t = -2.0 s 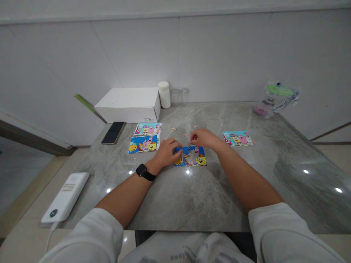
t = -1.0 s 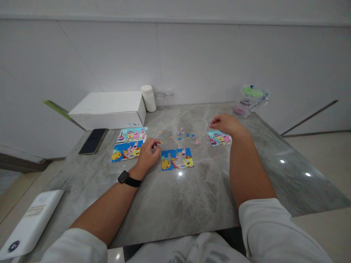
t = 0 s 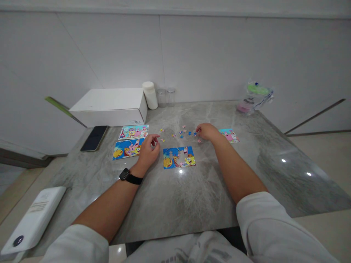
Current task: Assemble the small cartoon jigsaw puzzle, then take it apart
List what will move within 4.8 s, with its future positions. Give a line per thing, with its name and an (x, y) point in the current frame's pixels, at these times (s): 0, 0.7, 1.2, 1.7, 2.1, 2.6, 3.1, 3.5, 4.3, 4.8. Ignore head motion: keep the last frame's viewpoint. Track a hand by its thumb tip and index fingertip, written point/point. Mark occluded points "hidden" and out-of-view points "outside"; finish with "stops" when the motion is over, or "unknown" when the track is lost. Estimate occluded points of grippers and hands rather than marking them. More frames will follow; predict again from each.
blue puzzle piece: (195, 134) (191, 137) stops
right hand: (198, 135)/(197, 133) (193, 138)/(193, 138) (191, 140)/(192, 139) (195, 139)/(195, 140) (192, 136)/(191, 136) (191, 137)/(190, 136) (184, 139)/(183, 138) (183, 141)/(181, 139) (185, 143)/(183, 140) (185, 144)/(183, 142)

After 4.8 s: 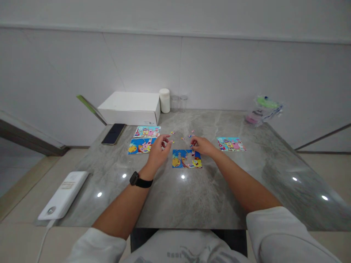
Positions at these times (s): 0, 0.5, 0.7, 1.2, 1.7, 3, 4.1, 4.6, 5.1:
blue puzzle piece with a pale pattern: (191, 145) (183, 153) (182, 155) (172, 146) (179, 152) (179, 155) stops
left hand: (170, 142)/(171, 136) (180, 155)/(179, 153) (180, 156)/(179, 156) (170, 147)/(170, 150) (177, 153)/(176, 155) (179, 164)/(177, 158) (173, 158)/(173, 153) (173, 154)/(174, 151) (173, 151)/(175, 151)
right hand: (193, 148)/(191, 145) (185, 155)/(184, 152) (184, 157)/(183, 153) (188, 150)/(186, 148) (183, 153)/(181, 152) (182, 158)/(179, 157) (186, 156)/(182, 157) (192, 150)/(188, 149) (194, 147)/(190, 146)

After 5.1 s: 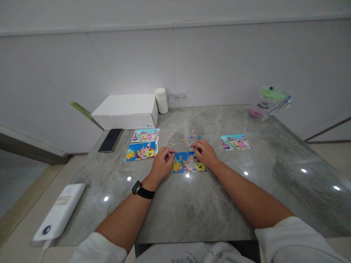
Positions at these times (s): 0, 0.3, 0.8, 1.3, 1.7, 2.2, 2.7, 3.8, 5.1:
blue puzzle piece: (199, 137) (199, 137) (199, 137) (200, 136) (199, 137) (179, 154) (181, 155) stops
left hand: (173, 155)/(175, 154) (172, 154)/(174, 153) (171, 154)/(174, 152) (172, 154)/(175, 153) (172, 155)/(175, 153) (178, 162)/(178, 157) (180, 166)/(180, 161) (181, 166)/(181, 160) (173, 158)/(174, 153)
right hand: (196, 148)/(191, 148) (210, 133)/(208, 130) (203, 137)/(203, 134) (200, 141)/(200, 137) (199, 138)/(198, 136) (182, 154)/(181, 154) (183, 156)/(181, 156) (184, 152)/(182, 153) (203, 159)/(201, 157)

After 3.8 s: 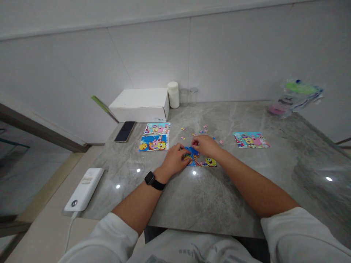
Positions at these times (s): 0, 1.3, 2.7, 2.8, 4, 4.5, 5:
yellow and pink puzzle piece: (183, 138) (183, 138) (183, 138) (183, 138) (183, 139) (184, 139) (193, 135)
left hand: (191, 160)/(191, 154) (183, 152)/(184, 147) (177, 144)/(179, 139) (176, 141)/(177, 136) (182, 139)/(182, 138) (182, 140)/(182, 139) (190, 137)/(192, 136)
right hand: (194, 147)/(193, 147) (214, 154)/(212, 152) (218, 143)/(215, 143) (217, 143)/(214, 143) (218, 142)/(215, 142) (218, 142)/(215, 143) (214, 140)/(209, 137)

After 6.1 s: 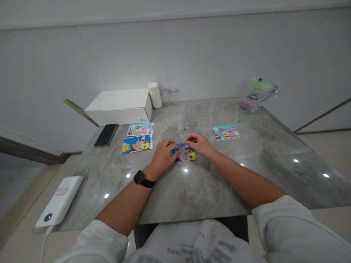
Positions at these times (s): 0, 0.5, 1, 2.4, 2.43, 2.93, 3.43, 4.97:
yellow and pink puzzle piece: (185, 142) (185, 151) (184, 153) (187, 149) (187, 149) (189, 153) (188, 151) hidden
left hand: (179, 152)/(179, 150) (183, 161)/(181, 158) (183, 161)/(181, 159) (184, 161)/(186, 160) (184, 160)/(186, 160) (185, 160)/(185, 157) (183, 154)/(184, 151) (160, 138)/(160, 132)
right hand: (185, 143)/(186, 143) (187, 153)/(185, 153) (187, 154)/(185, 155) (189, 147)/(189, 147) (190, 147)/(189, 147) (193, 154)/(192, 154) (192, 154)/(191, 153) unknown

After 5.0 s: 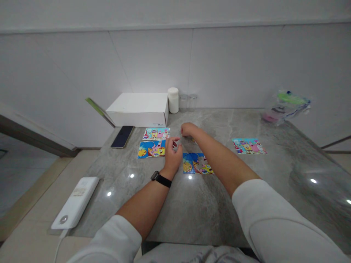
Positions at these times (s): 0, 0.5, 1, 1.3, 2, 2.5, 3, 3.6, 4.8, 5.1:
yellow patterned puzzle piece: hidden (200, 134) (206, 143) (201, 149) (198, 153) (199, 158) (199, 163) (197, 162) (200, 162) (200, 162)
left hand: (179, 145)/(179, 140) (181, 147)/(182, 142) (188, 150)/(190, 150) (193, 152)/(193, 153) (197, 155)/(195, 157) (200, 162)/(199, 162) (192, 156)/(193, 155) (191, 158)/(193, 156) (197, 166)/(197, 162) (197, 167)/(196, 165)

